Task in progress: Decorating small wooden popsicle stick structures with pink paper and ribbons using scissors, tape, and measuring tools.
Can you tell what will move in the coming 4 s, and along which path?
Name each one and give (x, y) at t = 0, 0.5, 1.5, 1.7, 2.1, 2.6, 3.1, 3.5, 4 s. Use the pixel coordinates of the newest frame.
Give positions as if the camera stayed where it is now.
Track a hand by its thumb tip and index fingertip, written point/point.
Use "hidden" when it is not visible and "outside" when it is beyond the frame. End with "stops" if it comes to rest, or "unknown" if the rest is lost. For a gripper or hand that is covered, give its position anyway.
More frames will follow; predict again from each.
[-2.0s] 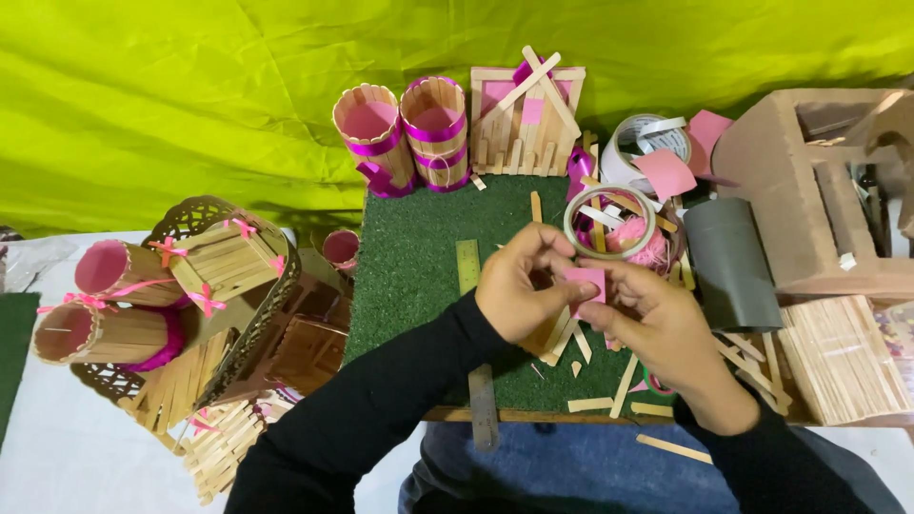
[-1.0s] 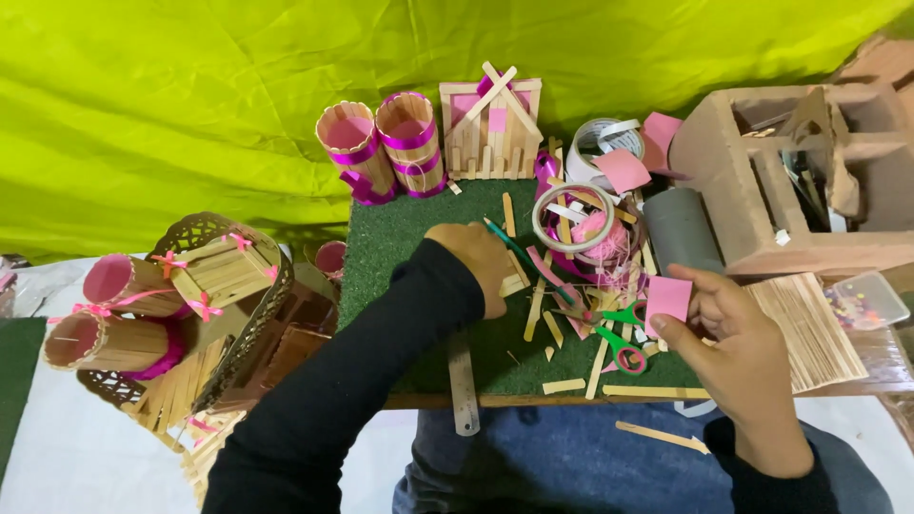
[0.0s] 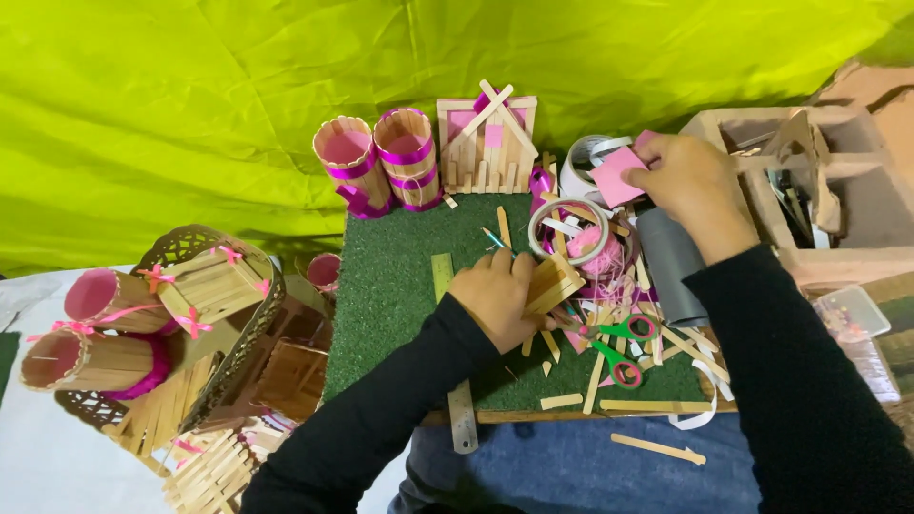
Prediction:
small pink paper rectangle: (646, 144) (568, 249) (539, 245) (544, 249) (545, 252) (543, 251) (526, 242) (536, 237) (542, 249)
larger pink paper piece: (618, 176) (532, 246) (551, 250) (553, 253) (554, 254) (553, 249) (541, 236) (547, 233) (557, 250)
left hand: (547, 321)/(522, 261) (530, 250)/(528, 230) (535, 245)/(530, 226) (536, 247)/(535, 232) (534, 247)/(535, 237) (535, 248)/(530, 235) (517, 237)/(517, 227) (541, 250)/(533, 231) (550, 263)/(539, 234)
right hand: (624, 176)/(632, 164) (559, 256)/(570, 246) (559, 249)/(570, 191) (557, 247)/(570, 196) (557, 251)/(565, 219) (559, 240)/(572, 217) (532, 253)/(551, 260) (539, 249)/(564, 208) (539, 251)/(552, 226)

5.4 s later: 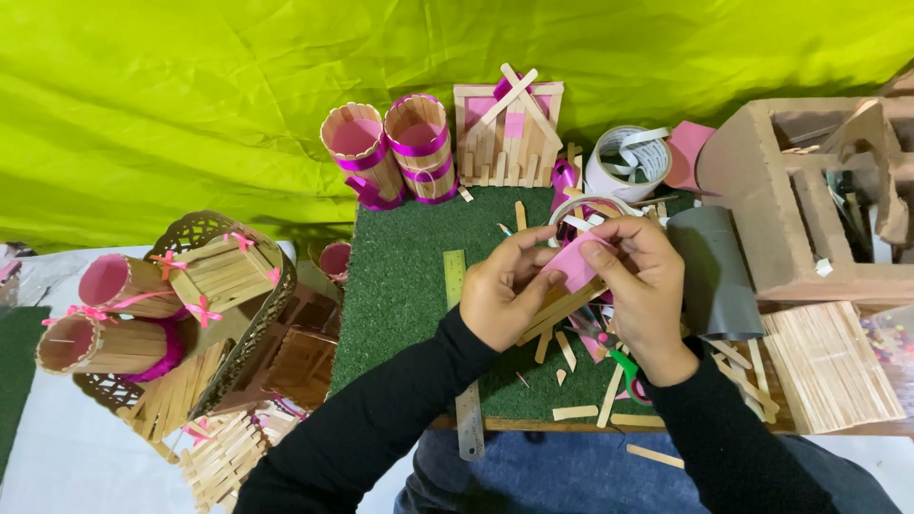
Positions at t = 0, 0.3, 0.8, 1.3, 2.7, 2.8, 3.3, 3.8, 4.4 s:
small pink paper rectangle: (573, 264) (576, 266) (569, 269) (568, 269) (510, 222) (510, 224) (517, 229) (517, 237) (527, 242)
larger pink paper piece: (583, 258) (583, 262) (576, 267) (571, 264) (522, 218) (522, 222) (528, 226) (529, 234) (538, 240)
green-handled scissors: (620, 357) (620, 357) (620, 357) (620, 357) (619, 357) (625, 353) (582, 335) (553, 332) (554, 325)
left hand: (558, 274)/(558, 230) (564, 272)/(572, 245) (559, 276)/(564, 248) (552, 269)/(570, 255) (515, 247)/(504, 207) (517, 249)/(505, 207) (526, 258)/(510, 216) (528, 262)/(514, 220) (536, 270)/(526, 227)
right hand: (586, 241)/(597, 229) (587, 241)/(597, 232) (577, 246)/(586, 238) (576, 243)/(584, 222) (646, 389)/(630, 338) (655, 382)/(643, 341) (583, 372)/(577, 343) (561, 370)/(554, 330) (555, 362)/(554, 322)

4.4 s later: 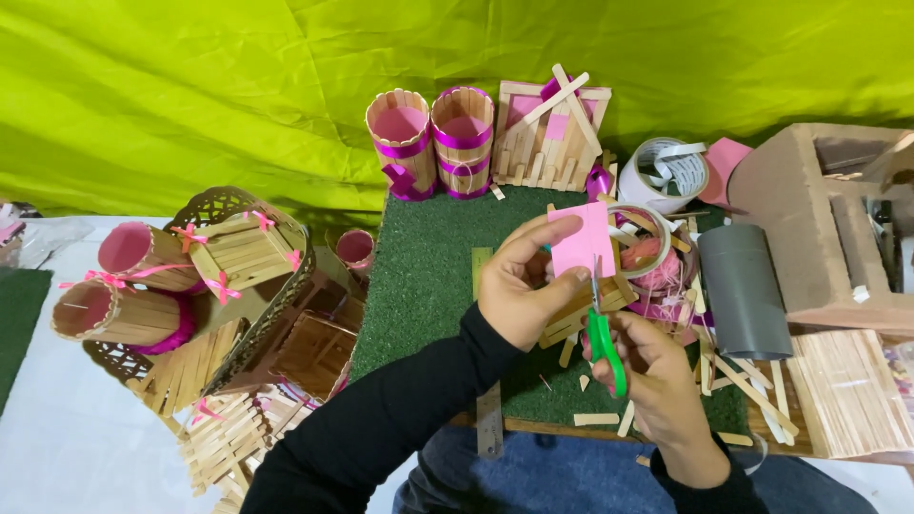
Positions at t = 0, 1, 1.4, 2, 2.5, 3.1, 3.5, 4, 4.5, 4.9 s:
small pink paper rectangle: (576, 241) (578, 245) (580, 247) (586, 254) (593, 260) (594, 262) (596, 266) (598, 267) (545, 215) (542, 214)
larger pink paper piece: (587, 240) (590, 242) (591, 246) (596, 251) (600, 256) (597, 260) (598, 264) (598, 267) (545, 215) (541, 214)
green-handled scissors: (600, 326) (601, 322) (601, 320) (606, 317) (611, 311) (613, 306) (617, 305) (619, 305) (666, 283) (659, 286)
narrow pink paper strip: hidden hidden hidden hidden (625, 251) (626, 251) (637, 254) (681, 261) (731, 269) (731, 269)
left hand: (582, 270)/(576, 226) (589, 273)/(580, 228) (592, 277)/(584, 232) (596, 285)/(592, 238) (599, 290)/(598, 244) (600, 291)/(602, 248) (604, 296)/(605, 251) (607, 298)/(606, 253) (556, 241)/(548, 198) (541, 230)/(542, 195)
right hand: (589, 364)/(587, 324) (590, 352)/(588, 326) (593, 346)/(590, 324) (597, 342)/(597, 317) (599, 338)/(603, 309) (597, 334)/(601, 310) (600, 334)/(605, 310) (602, 334)/(608, 307) (686, 320)/(698, 291) (641, 291)/(641, 282)

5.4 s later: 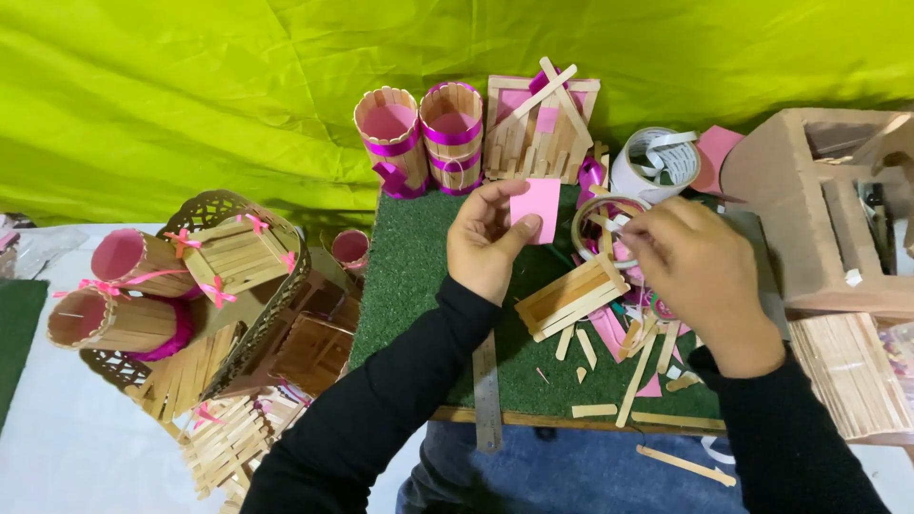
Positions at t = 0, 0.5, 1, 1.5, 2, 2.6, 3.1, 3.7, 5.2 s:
small pink paper rectangle: (536, 210) (556, 224) (684, 247) (715, 270) (627, 341) stops
larger pink paper piece: (533, 210) (535, 218) (565, 223) (575, 219) (561, 235) (546, 253) (543, 272) (544, 284) (544, 284)
small popsicle stick box: (570, 297) (570, 297) (583, 294) (602, 289) (587, 262) (617, 323) (617, 363) stops
green-handled scissors: (654, 277) (658, 278) (662, 279) (662, 279) hidden hidden (666, 270) (667, 275) (738, 268)
thin white tape roll: (614, 231) (614, 231) (614, 231) (614, 231) (614, 231) (614, 231) (614, 231) (622, 235) (634, 234)
left hand: (540, 217)/(524, 181) (557, 231)/(522, 208) (552, 261)/(565, 235) (582, 320)/(584, 231) (544, 277)/(594, 216) (526, 248)/(548, 236) (555, 265)/(528, 253) (629, 211)/(670, 190) (637, 190)/(664, 190)
right hand: (625, 242)/(627, 235) (586, 265)/(603, 223) (683, 249)/(716, 204) (706, 276)/(737, 235) (626, 288)/(635, 254) (626, 292)/(618, 252) (693, 233)/(673, 221) (692, 279)/(679, 247) (706, 314)/(745, 256)

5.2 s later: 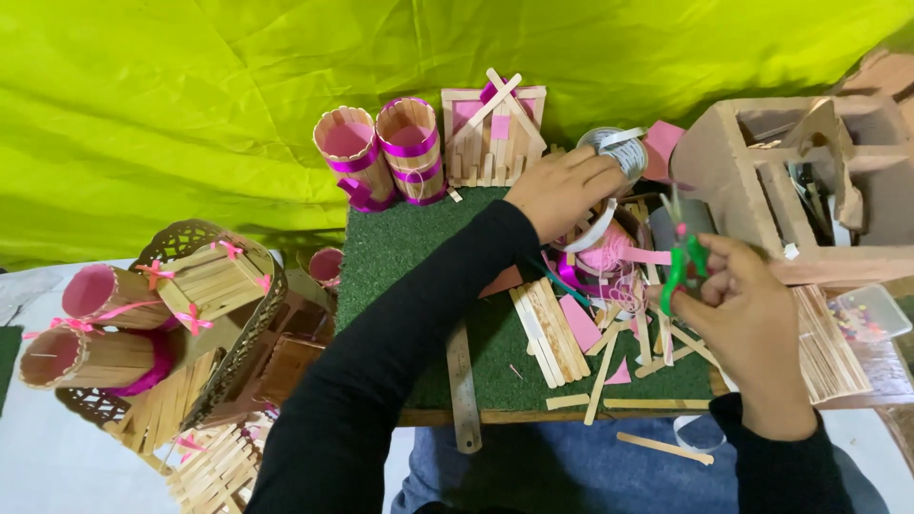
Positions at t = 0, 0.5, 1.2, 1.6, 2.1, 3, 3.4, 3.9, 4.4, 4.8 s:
green-handled scissors: (681, 250) (678, 222) (692, 309) (684, 314) (678, 311) (647, 247) (614, 274) stops
thin white tape roll: (590, 227) (584, 288) (592, 308) (595, 326) (594, 329) (561, 264) (552, 259) (562, 279) (539, 232) (535, 247)
small piece of white tape: hidden hidden hidden hidden hidden hidden (628, 200) (627, 225) (625, 245) (610, 276)
left hand: (589, 186)/(613, 184) (597, 245)/(610, 238) (602, 259)/(632, 244) (605, 273)/(641, 267) (613, 285)/(650, 274) (598, 247)/(613, 189) (596, 267)/(627, 188) (615, 282)/(646, 237) (567, 214)/(582, 180) (554, 216)/(569, 198)
right hand: (661, 297)/(691, 239) (627, 255)/(661, 198) (679, 364)/(678, 296) (680, 372)/(679, 307) (680, 363)/(675, 318) (667, 305)/(654, 295) (645, 251)/(633, 248) (657, 240)/(675, 254) (615, 293)/(635, 252) (561, 373)/(606, 286)

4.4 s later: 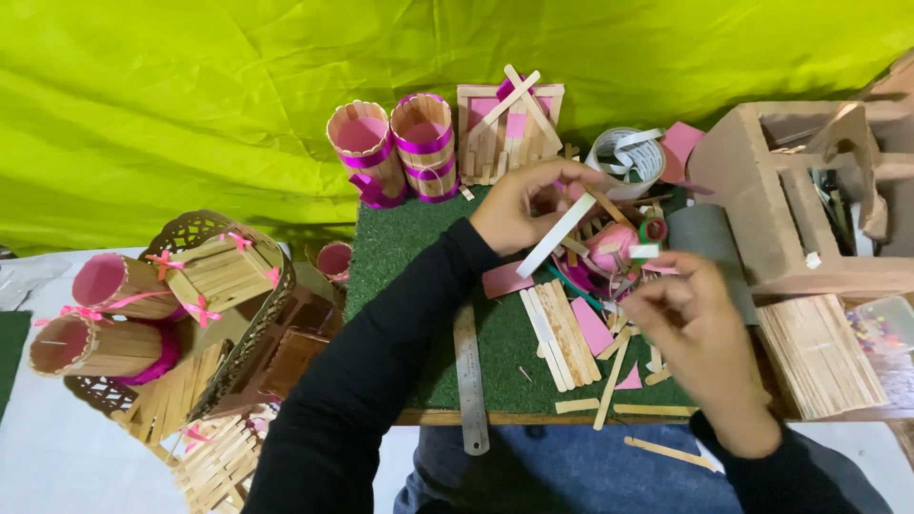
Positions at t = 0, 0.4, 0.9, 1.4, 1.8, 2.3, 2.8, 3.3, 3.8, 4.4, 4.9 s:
small popsicle stick box: (560, 334) (565, 332) (591, 348) (642, 284) (590, 225) (532, 209) (532, 218) (539, 210) (539, 222) stops
thin white tape roll: (556, 236) (550, 250) (565, 253) (565, 265) stops
small piece of white tape: (644, 251) (625, 282) (668, 280) (743, 219) (670, 178) (625, 158) (588, 137) (608, 162) (563, 228) stops
left hand: (585, 218)/(603, 183) (571, 219)/(588, 202) (566, 220)/(581, 202) (572, 235)/(588, 215) (563, 221)/(577, 199) (551, 217)/(543, 191) (550, 228)/(554, 204) (536, 221)/(542, 202) (552, 235)/(552, 219) stops
right hand: (632, 300)/(653, 259) (572, 378)/(621, 292) (623, 370)/(672, 287) (675, 320)/(733, 233) (619, 258)/(674, 191) (571, 236)/(630, 170) (570, 218)/(591, 145) (600, 208)/(621, 160) (573, 224)/(574, 220) (566, 224)/(569, 223) (563, 223)/(568, 221)

